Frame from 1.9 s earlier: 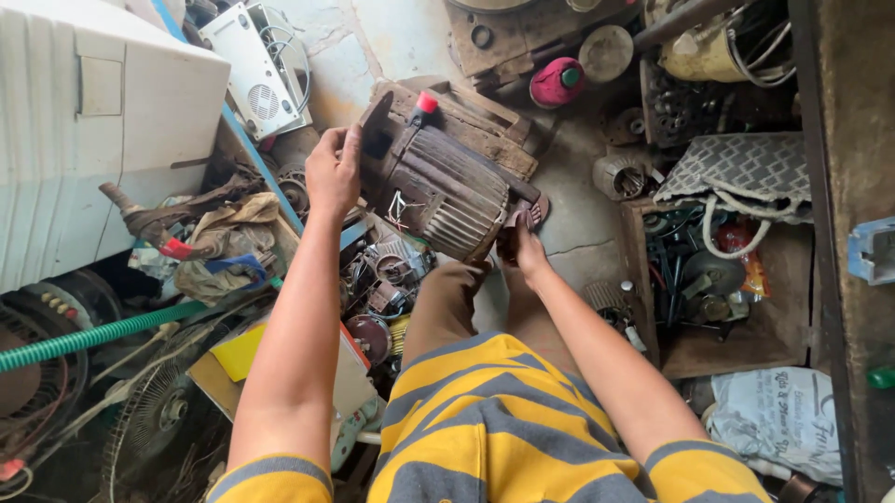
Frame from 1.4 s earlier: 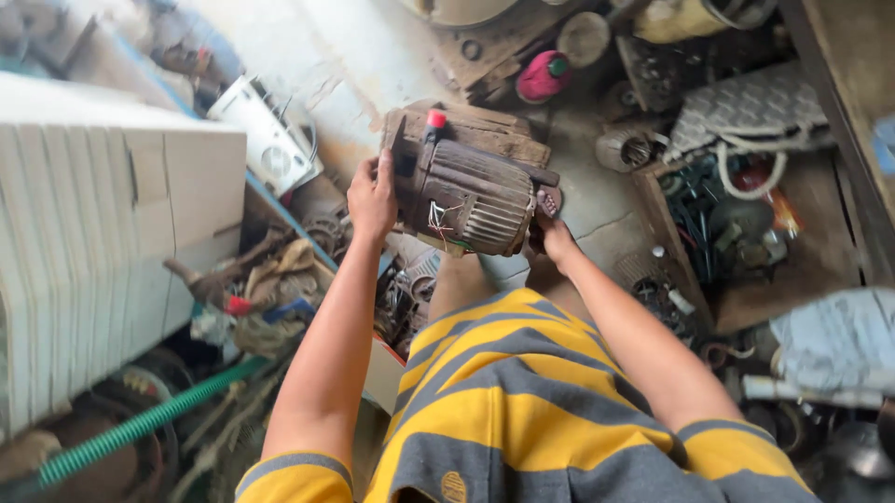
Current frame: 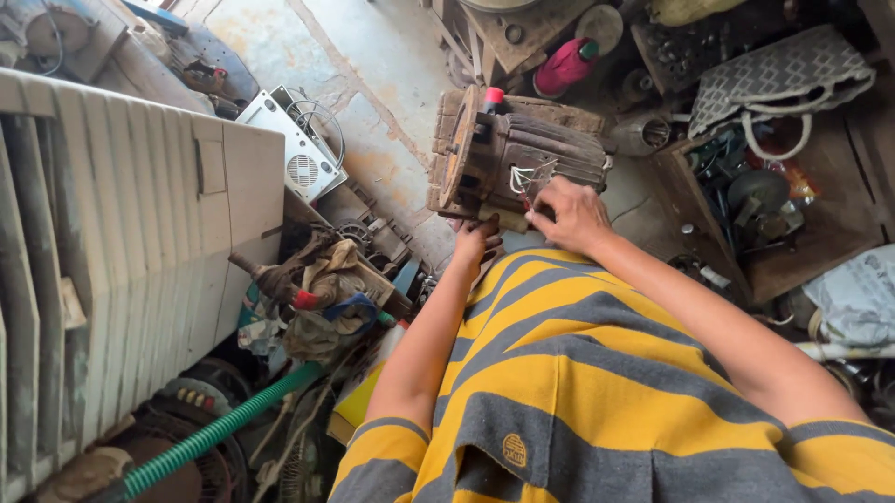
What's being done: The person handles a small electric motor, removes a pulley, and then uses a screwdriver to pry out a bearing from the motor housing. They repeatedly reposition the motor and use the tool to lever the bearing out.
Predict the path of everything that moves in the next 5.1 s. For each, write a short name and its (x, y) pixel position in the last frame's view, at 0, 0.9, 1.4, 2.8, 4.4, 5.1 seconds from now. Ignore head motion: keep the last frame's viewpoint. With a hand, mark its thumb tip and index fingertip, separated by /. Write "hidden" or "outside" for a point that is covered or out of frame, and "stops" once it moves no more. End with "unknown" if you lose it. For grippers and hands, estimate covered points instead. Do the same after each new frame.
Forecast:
left hand: (497, 216)/(494, 217) (506, 182)/(494, 160) (518, 169)/(513, 158) (521, 177)/(517, 162) (540, 235)/(541, 226) (485, 157)/(480, 133)
right hand: (527, 217)/(537, 206) (513, 214)/(507, 199) (547, 150)/(542, 145) (536, 179)/(534, 169) (562, 236)/(559, 209) (812, 148)/(786, 178)

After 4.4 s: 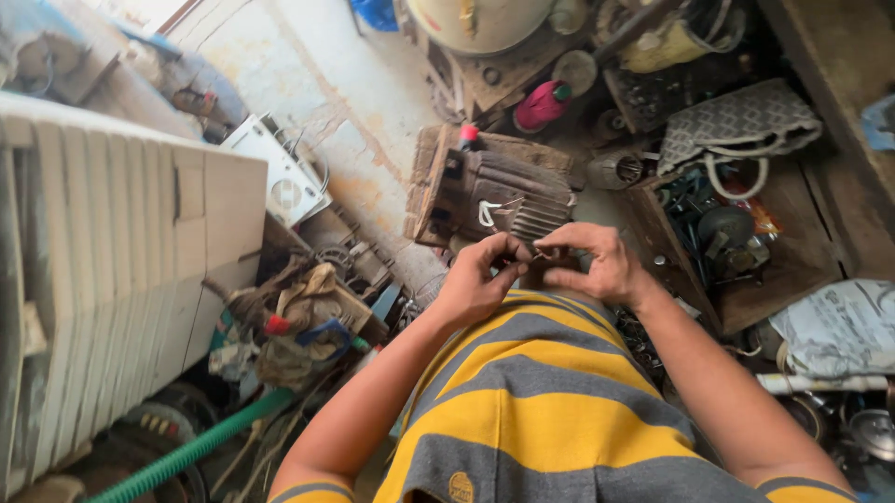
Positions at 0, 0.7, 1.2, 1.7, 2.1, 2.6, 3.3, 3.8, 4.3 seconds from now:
ribbed electric motor with flange: (503, 200) (503, 200) (503, 200) (503, 200) (497, 204) (509, 202) (507, 198) (517, 204) (486, 214)
metal hammer with wooden handle: hidden hidden hidden hidden hidden (429, 253) (435, 246) (853, 226) hidden
white cylindrical capacitor: hidden (726, 223) hidden hidden hidden hidden outside stops
left hand: (522, 269)/(523, 261) (467, 196)/(463, 173) (392, 259)/(385, 254) (445, 239)/(425, 226) (442, 233)/(434, 231) (457, 254)/(439, 255) (392, 268)/(376, 265) (490, 156)/(480, 144) (431, 162)/(400, 160)
right hand: (543, 271)/(540, 245) (774, 195)/(753, 221) unknown

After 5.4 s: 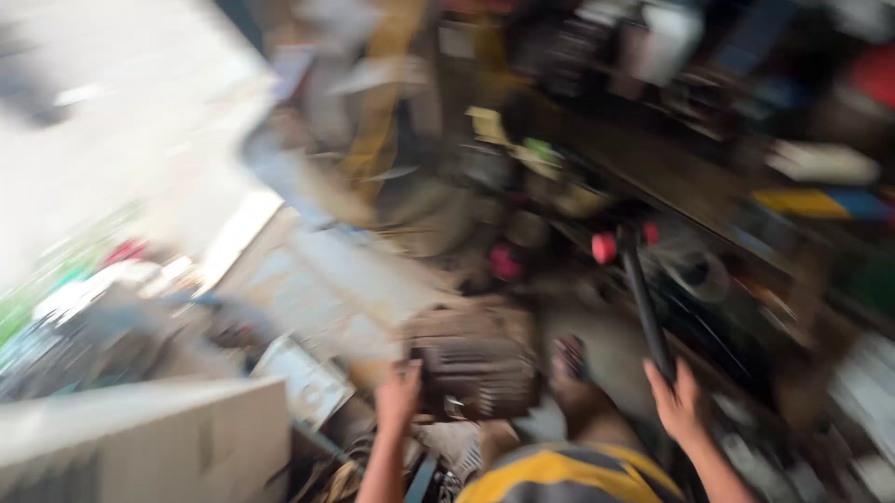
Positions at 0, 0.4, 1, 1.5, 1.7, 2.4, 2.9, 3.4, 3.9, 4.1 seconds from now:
ribbed electric motor with flange: (468, 374) (466, 371) (469, 379) (477, 380) (481, 379) (511, 373) (502, 354) (509, 351) (482, 360) (477, 365)
red-tipped mallet with black handle: (640, 293) outside hidden hidden hidden hidden hidden hidden hidden hidden
left hand: (415, 365)/(397, 363) (408, 351)/(396, 352) (396, 354)/(393, 356) (414, 406)/(415, 394) (421, 404)/(422, 392) (554, 384)/(557, 386) (558, 335)/(571, 337) (569, 338)/(585, 343) (581, 406)/(572, 402) (440, 368)/(428, 364)
right hand: (646, 364)/(656, 370) (871, 319)/outside unknown

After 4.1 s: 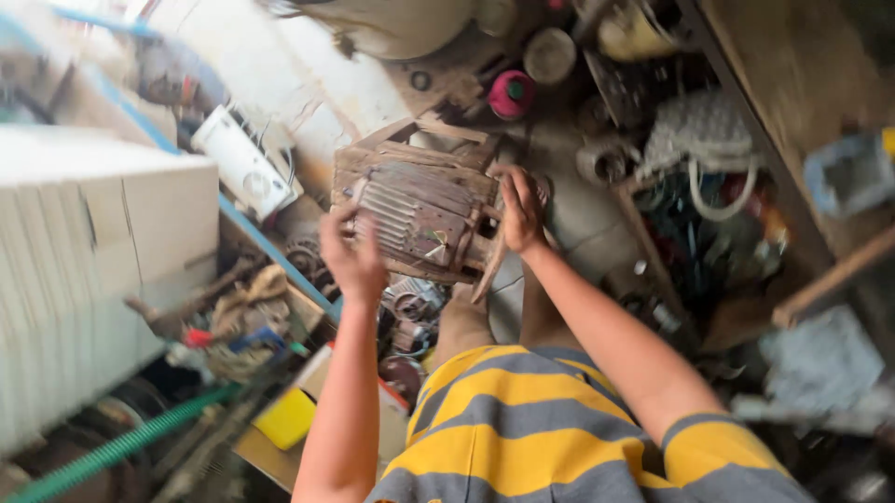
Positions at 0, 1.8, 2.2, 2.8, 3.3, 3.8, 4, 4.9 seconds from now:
ribbed electric motor with flange: (422, 224) (442, 214) stops
small brass-colored ring seal: hidden outside outside (645, 449) (610, 485) (595, 466) (584, 461) (576, 486)
right hand: (509, 179)/(498, 170) outside outside (618, 445)/(670, 435) (599, 500)/(635, 482) (573, 477)/(609, 463) (557, 465)/(588, 453) (560, 499)/(593, 483)

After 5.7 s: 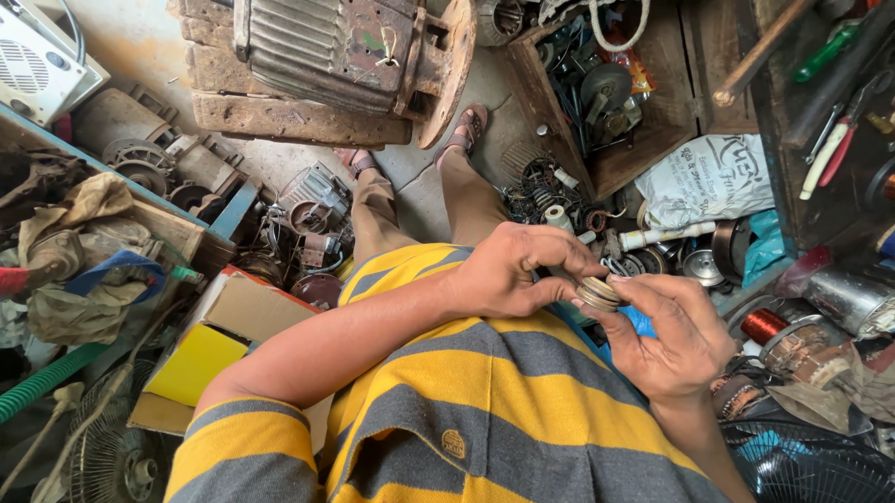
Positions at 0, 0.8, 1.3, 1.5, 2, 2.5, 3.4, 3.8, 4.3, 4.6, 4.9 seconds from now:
ribbed electric motor with flange: (352, 50) (352, 50) (352, 50) (352, 50) (352, 50) (352, 50) (339, 46) (327, 20) (338, 2) (339, 25) (339, 10)
small brass-colored ring seal: (597, 295) (613, 323) (638, 344) (632, 336) (638, 302) (536, 170) hidden hidden hidden hidden hidden
left hand: (576, 296)/(585, 276) (571, 297)/(620, 297) (591, 346)/(643, 301) (601, 343)/(637, 299) (606, 312)/(628, 273) (488, 206)/(482, 165) outside/(199, 2) outside outside outside outside
right hand: (586, 304)/(620, 280) (604, 333)/(632, 315) (631, 363)/(657, 360) (627, 357)/(661, 360) (632, 322)/(670, 292) (523, 190)/(541, 158) (476, 12)/(463, 7) outside outside outside outside

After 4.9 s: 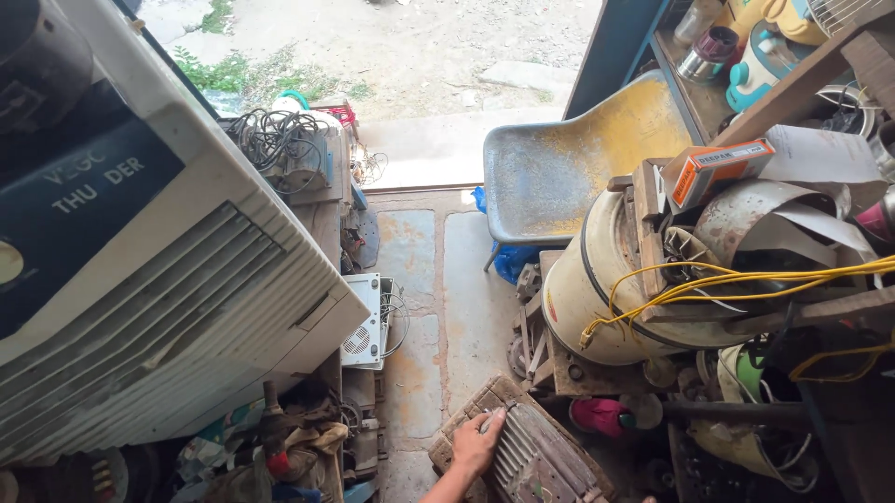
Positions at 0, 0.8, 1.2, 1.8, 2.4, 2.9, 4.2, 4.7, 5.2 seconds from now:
ribbed electric motor with flange: (541, 461) (540, 502) outside (485, 502) (479, 496) outside (515, 492) (529, 481) (525, 476)
left hand: (503, 414)/(493, 415) (506, 452)/(495, 425) (498, 454)/(483, 429) (451, 451)/(447, 445) (443, 445)/(434, 451) (444, 450)/(440, 444) outside (547, 498)/(513, 480) outside/(499, 477)
right hand: (623, 463)/(607, 463) (632, 498)/(614, 497) outside outside outside outside outside outside outside/(575, 500)

